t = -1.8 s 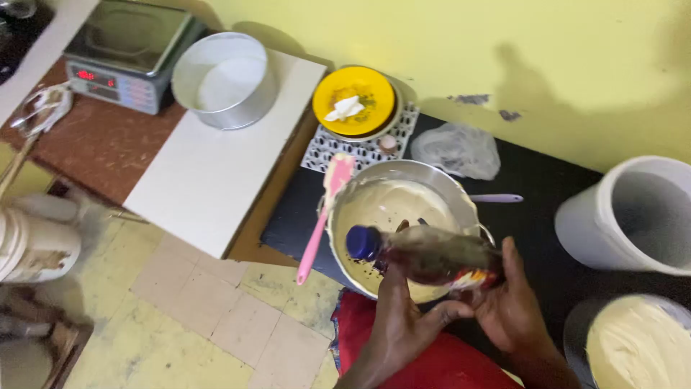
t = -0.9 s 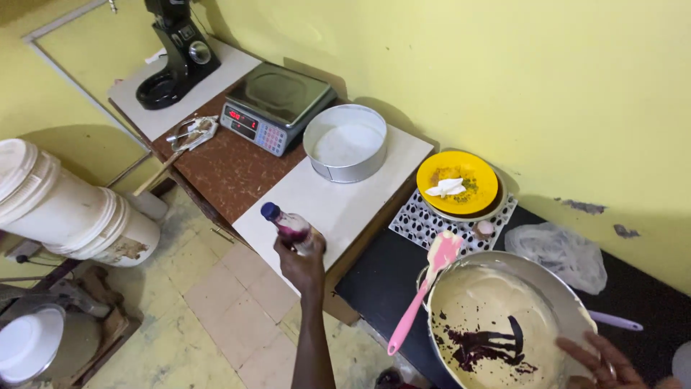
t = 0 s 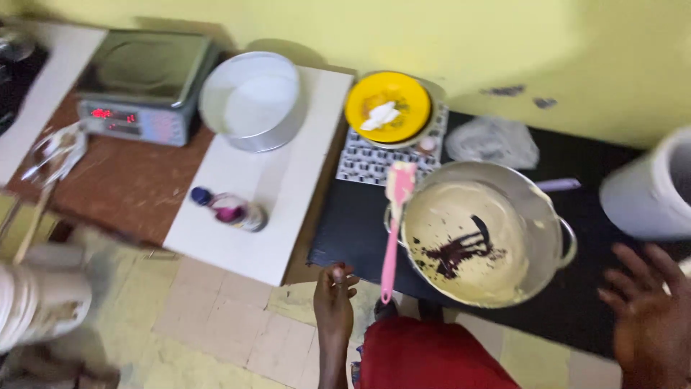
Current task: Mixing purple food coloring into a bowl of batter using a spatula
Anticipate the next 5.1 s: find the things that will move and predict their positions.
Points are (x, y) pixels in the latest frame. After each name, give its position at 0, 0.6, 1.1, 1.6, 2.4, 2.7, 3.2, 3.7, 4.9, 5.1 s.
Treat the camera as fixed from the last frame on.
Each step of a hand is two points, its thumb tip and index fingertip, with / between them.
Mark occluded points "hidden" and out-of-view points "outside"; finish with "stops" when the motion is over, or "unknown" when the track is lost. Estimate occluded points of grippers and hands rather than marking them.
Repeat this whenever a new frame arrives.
pink spatula: (394, 229) (396, 218) (442, 205) (463, 275) (453, 279) (452, 276) (510, 283) (496, 230) (450, 206) (449, 192)
metal mixing pot with two handles: (480, 234) (480, 234) (490, 229) (490, 226) (488, 222) (491, 219) (489, 213) (492, 221) (489, 226) (491, 226)
left hand: (337, 270)/(345, 268) (394, 258)/(397, 268) (415, 246)/(415, 232) (445, 279)/(431, 287) (435, 292)/(426, 303) (421, 293)/(422, 302) (488, 345)/(484, 363) (468, 249)/(484, 233) (435, 217)/(427, 221) (434, 216)/(428, 210)
right hand: (682, 273)/(650, 251) (616, 266)/(618, 257) (574, 225)/(566, 247) (577, 231)/(562, 249) (577, 232)/(561, 248) (577, 228)/(566, 250) (581, 225)/(566, 247) (579, 227)/(565, 247) stops

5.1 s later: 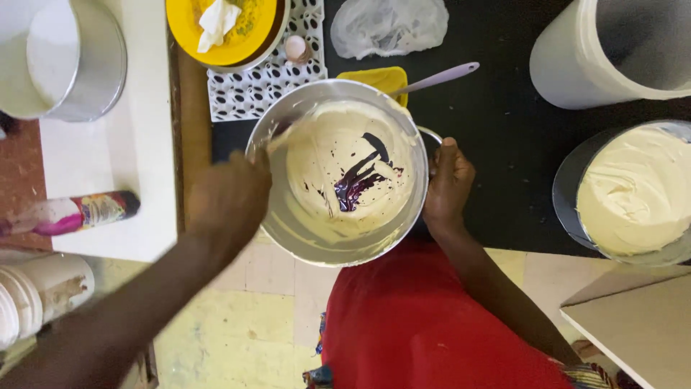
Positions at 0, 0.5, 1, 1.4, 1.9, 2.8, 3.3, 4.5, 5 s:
pink spatula: (276, 142) (326, 234) (365, 188) (290, 146) (299, 173) (312, 140) (322, 179) (324, 201) (345, 211)
metal mixing pot with two handles: (337, 173) (331, 180) (330, 181) (334, 180) (331, 182) (331, 181) (332, 184) stops
left hand: (254, 184)/(254, 173) (313, 246)/(308, 252) (347, 211)/(340, 219) (270, 185)/(286, 162) (272, 202)/(293, 183) (307, 160)/(306, 165) (302, 199)/(302, 201) (286, 211)/(292, 219) (337, 224)/(325, 245)
right hand: (451, 141)/(440, 169) (444, 136)/(434, 166) (442, 137)/(432, 166) (441, 136)/(431, 165) (439, 136)/(429, 163) (437, 133)/(430, 164) (436, 136)/(429, 164) (433, 127)/(427, 157) (427, 115)/(424, 146)

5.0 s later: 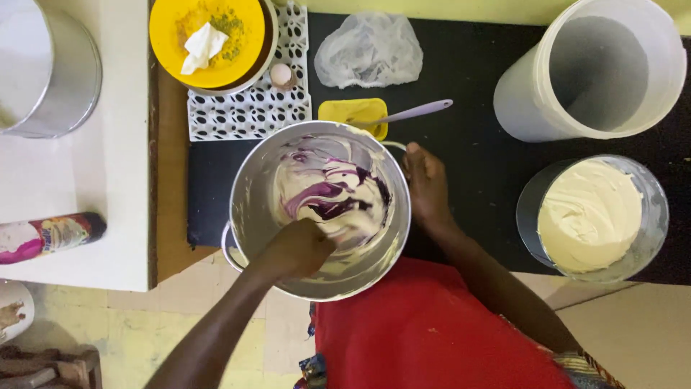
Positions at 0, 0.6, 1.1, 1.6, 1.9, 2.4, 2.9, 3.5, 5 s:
pink spatula: (335, 233) (277, 233) (279, 262) (329, 251) (304, 254) (282, 252) (309, 261) (309, 258) (293, 242)
metal mixing pot with two handles: (321, 211) (340, 213) (335, 215) (335, 215) (310, 241) (289, 281) (303, 282) (311, 278) (311, 264)
left hand: (327, 246)/(315, 267) (263, 257)/(258, 245) (279, 272)/(278, 259) (339, 229)/(336, 261) (245, 249)/(253, 275) (264, 261)/(281, 289) (294, 260)/(299, 291) (269, 247)/(281, 258) (264, 238)/(294, 255)
right hand: (412, 144)/(410, 172) (444, 207)/(424, 199) (450, 207)/(410, 183) (395, 133)/(380, 138) (347, 149)/(334, 157) (318, 201)/(318, 209) (350, 208)/(343, 211) (360, 199)/(350, 206) (360, 180)/(348, 193)

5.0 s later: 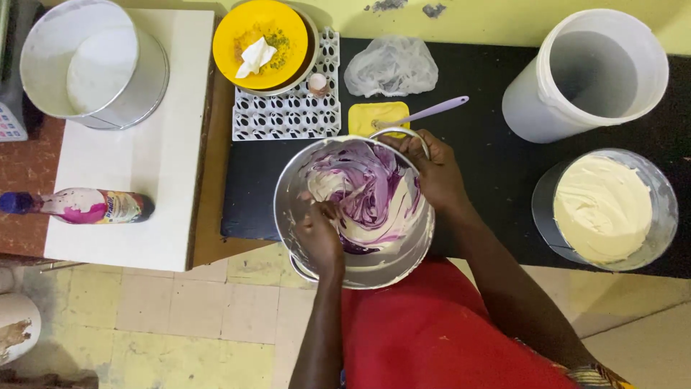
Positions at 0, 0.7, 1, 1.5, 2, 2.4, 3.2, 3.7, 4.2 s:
pink spatula: (334, 203) (351, 205) (368, 213) (325, 214) (335, 204) (318, 190) (345, 217) (329, 225) (318, 218)
metal mixing pot with two handles: (354, 212) (355, 209) (354, 211) (349, 209) (349, 206) (343, 211) (343, 213) (332, 222) (330, 208)
left hand: (308, 199)/(334, 215) (323, 182)/(332, 214) (356, 206)/(352, 241) (298, 197)/(308, 211) (294, 189)/(305, 210) (325, 187)/(319, 194) (339, 237)/(338, 239) (323, 237)/(326, 241) (304, 244)/(314, 231)
right hand: (401, 131)/(388, 150) (401, 128)/(388, 147) (399, 128)/(388, 147) (406, 129)/(397, 147) (405, 132)/(397, 148) (392, 131)/(383, 151) (390, 138)/(382, 158) (374, 149)/(367, 169) (384, 134)/(374, 156)

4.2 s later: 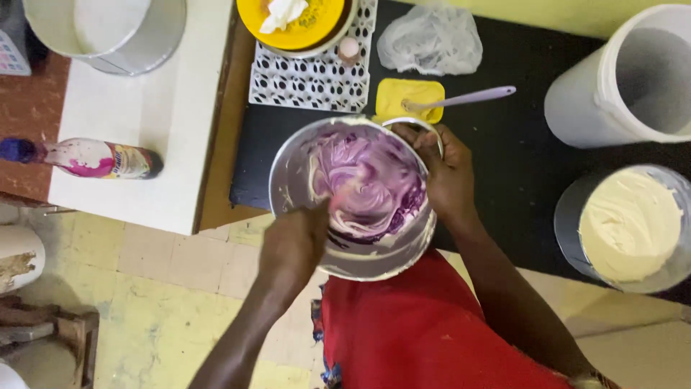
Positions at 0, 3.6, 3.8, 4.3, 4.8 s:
pink spatula: (336, 202) (332, 185) (322, 190) (348, 174) (310, 186)
metal mixing pot with two handles: (353, 198) (348, 187) (359, 175) (377, 177) (357, 195)
left hand: (319, 229)/(329, 215) (325, 178)/(343, 201) (295, 170)/(310, 205) (305, 124)/(323, 180) (281, 164)/(298, 186)
right hand: (427, 124)/(409, 146) (423, 122)/(412, 141) (454, 120)/(438, 136) (483, 151)/(462, 162) (453, 169)/(443, 181)

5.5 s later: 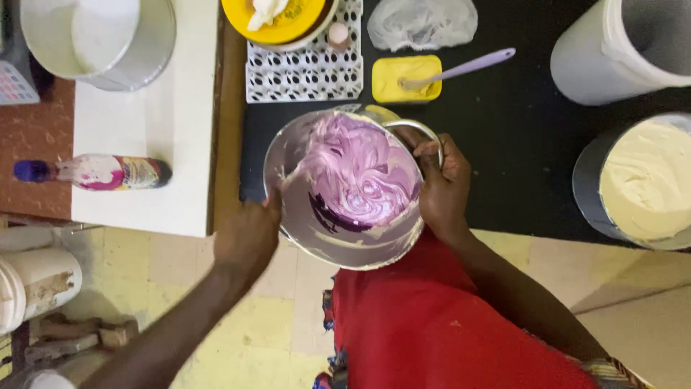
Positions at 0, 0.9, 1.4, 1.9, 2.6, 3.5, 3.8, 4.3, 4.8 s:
pink spatula: (284, 184) (321, 173) (325, 183) (318, 202) (331, 198) (340, 182) (340, 175) (323, 193) (306, 165)
metal mixing pot with two handles: (345, 189) (342, 194) (338, 189) (338, 202) (335, 194) (348, 187) (348, 181) (344, 191) (335, 204)
left hand: (269, 227)/(276, 204) (320, 181)/(323, 180) (296, 177)/(308, 192) (286, 181)/(292, 180) (246, 172)/(267, 180) (320, 170)/(324, 176) (325, 162)/(338, 173) (295, 161)/(304, 176) (291, 158)/(300, 172)
right hand: (435, 143)/(425, 160) (422, 132)/(409, 151) (420, 130)/(408, 149) (412, 139)/(400, 157) (413, 130)/(401, 148) (433, 118)/(423, 138) (424, 120)/(414, 139) (409, 121)/(401, 143) (400, 130)/(392, 153)

